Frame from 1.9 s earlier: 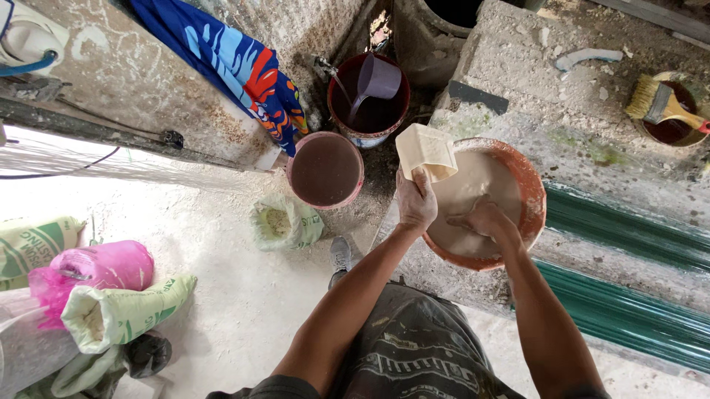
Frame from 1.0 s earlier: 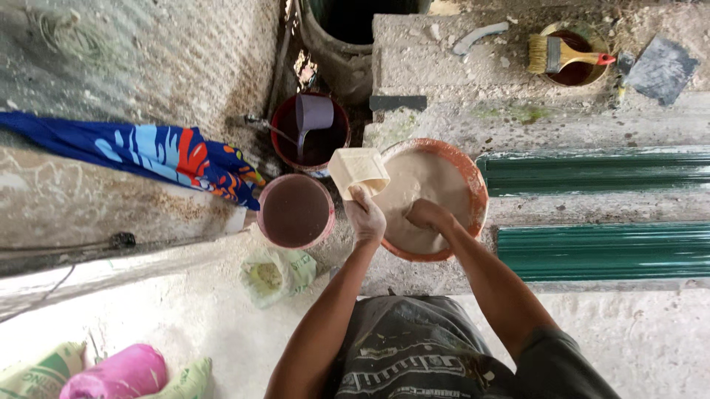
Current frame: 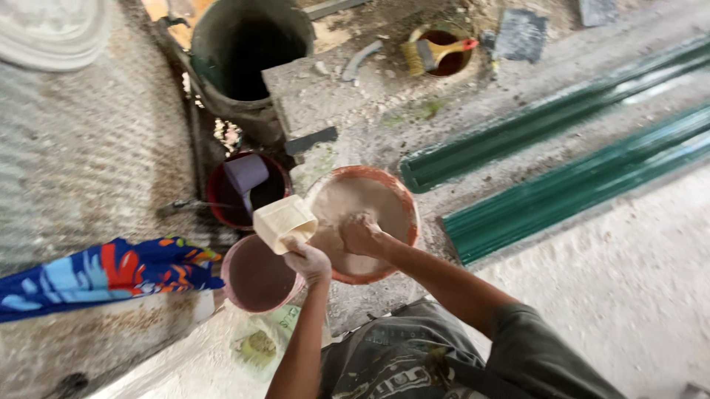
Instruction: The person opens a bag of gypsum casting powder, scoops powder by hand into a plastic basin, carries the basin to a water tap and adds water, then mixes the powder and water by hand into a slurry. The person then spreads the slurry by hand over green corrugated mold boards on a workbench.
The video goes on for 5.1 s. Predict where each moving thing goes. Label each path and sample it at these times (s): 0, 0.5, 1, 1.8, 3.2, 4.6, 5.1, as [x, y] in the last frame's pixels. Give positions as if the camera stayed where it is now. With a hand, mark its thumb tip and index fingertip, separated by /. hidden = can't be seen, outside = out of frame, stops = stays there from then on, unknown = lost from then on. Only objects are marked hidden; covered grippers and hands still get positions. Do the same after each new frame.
cream plastic scoop container: [285, 223] [280, 223] [277, 222] [285, 216] [307, 214] stops
left hand: [289, 236]/[292, 232] [285, 235]/[291, 236] [282, 237]/[278, 231] [292, 230]/[298, 228] [308, 226]/[315, 224] [307, 222]/[309, 215] [307, 223]/[310, 215]
right hand: [343, 239]/[345, 233] [360, 247]/[362, 242] [337, 253]/[340, 244] [353, 249]/[358, 238] [353, 237]/[352, 220] [364, 251]/[361, 231] [359, 250]/[355, 227]

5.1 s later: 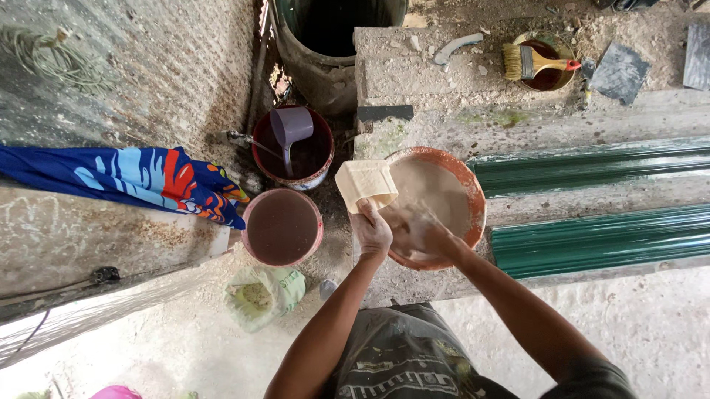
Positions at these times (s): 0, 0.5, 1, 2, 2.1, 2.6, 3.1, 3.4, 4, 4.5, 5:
right hand: [394, 240]/[395, 217] [396, 247]/[397, 223] [385, 246]/[390, 234] [386, 242]/[399, 242] [382, 239]/[393, 238] [390, 216]/[402, 215] [393, 232]/[399, 225] [394, 243]/[398, 232] [379, 233]/[383, 223] [396, 219]/[399, 206] [397, 236]/[391, 214]

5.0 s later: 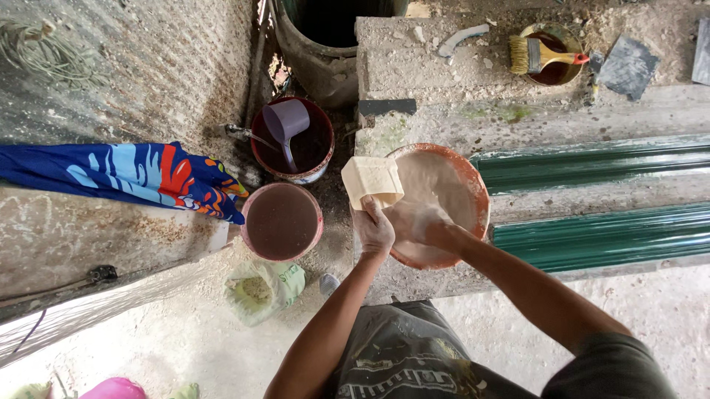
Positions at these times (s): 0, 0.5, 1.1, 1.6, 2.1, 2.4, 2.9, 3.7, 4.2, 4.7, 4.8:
right hand: [398, 231]/[392, 209] [391, 243]/[391, 237] [391, 218]/[395, 211] [395, 221]/[399, 210] [421, 245]/[419, 217] [422, 248]/[424, 224] [388, 246]/[390, 225] [401, 238]/[400, 218] [418, 247]/[419, 226] [395, 226]/[398, 207] [387, 228]/[390, 210]

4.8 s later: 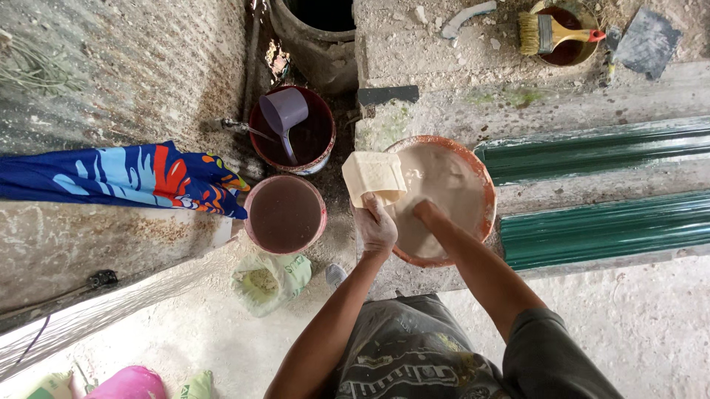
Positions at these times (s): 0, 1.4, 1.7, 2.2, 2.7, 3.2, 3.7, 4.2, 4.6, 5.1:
cream plastic scoop container: [374, 178] [375, 177] [376, 177] [375, 177] [374, 178] [374, 178] [342, 200] [377, 266] [386, 252] [390, 253]
left hand: [371, 194]/[368, 185] [372, 191]/[374, 188] [372, 192]/[370, 184] [374, 190]/[377, 189] [370, 193]/[370, 188] [369, 190]/[368, 185] [336, 211]/[337, 198] [360, 265]/[359, 272] [379, 249]/[372, 259] [305, 196]/[293, 193]
right hand: [391, 219]/[393, 201] [402, 249]/[399, 233] [417, 235]/[417, 220] [385, 219]/[385, 206] unknown

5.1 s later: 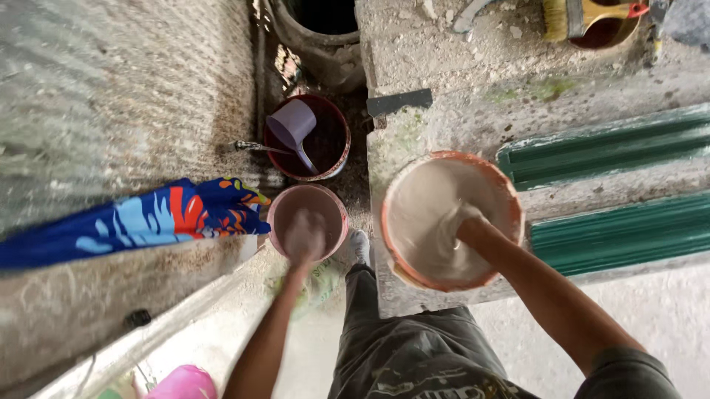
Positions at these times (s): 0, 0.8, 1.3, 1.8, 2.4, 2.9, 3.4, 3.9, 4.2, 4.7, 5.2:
left hand: [321, 213]/[310, 209] [265, 140]/[250, 141] [265, 132]/[241, 136] [384, 214]/[370, 196] [399, 234]/[358, 204] [398, 227]/[353, 199] [397, 223]/[355, 196] [392, 227]/[353, 203] [387, 250]/[356, 228] [395, 266]/[367, 256] [403, 254]/[379, 249]

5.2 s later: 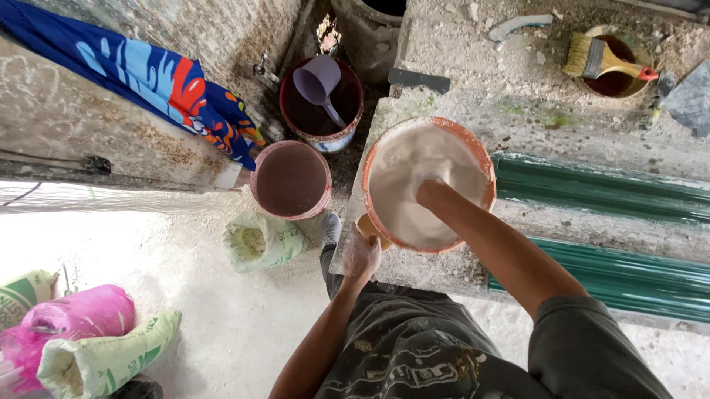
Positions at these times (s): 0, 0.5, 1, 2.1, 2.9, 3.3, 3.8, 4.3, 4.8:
cream plastic scoop container: [373, 231] [333, 236] [329, 212] [328, 192] [380, 187] [386, 180] [419, 153] [413, 162] [392, 149]
orange plastic basin: [428, 184] [428, 184] [428, 184] [428, 184] [428, 184] [428, 184] [428, 184] [428, 184] [423, 164]
left hand: [374, 232]/[353, 223] [325, 245]/[324, 241] [316, 231]/[315, 224] [318, 186]/[317, 169] [351, 200]/[350, 203] [370, 190]/[361, 187] [404, 168]/[371, 147] [374, 261]/[345, 245] [409, 303]/[381, 289]
right hand: [396, 204]/[395, 180] [394, 240]/[387, 214] [385, 215]/[382, 188] [385, 208]/[407, 188] [379, 221]/[395, 197] [405, 205]/[404, 182] [418, 171]/[427, 120] [406, 171]/[412, 141] [406, 171]/[400, 145]

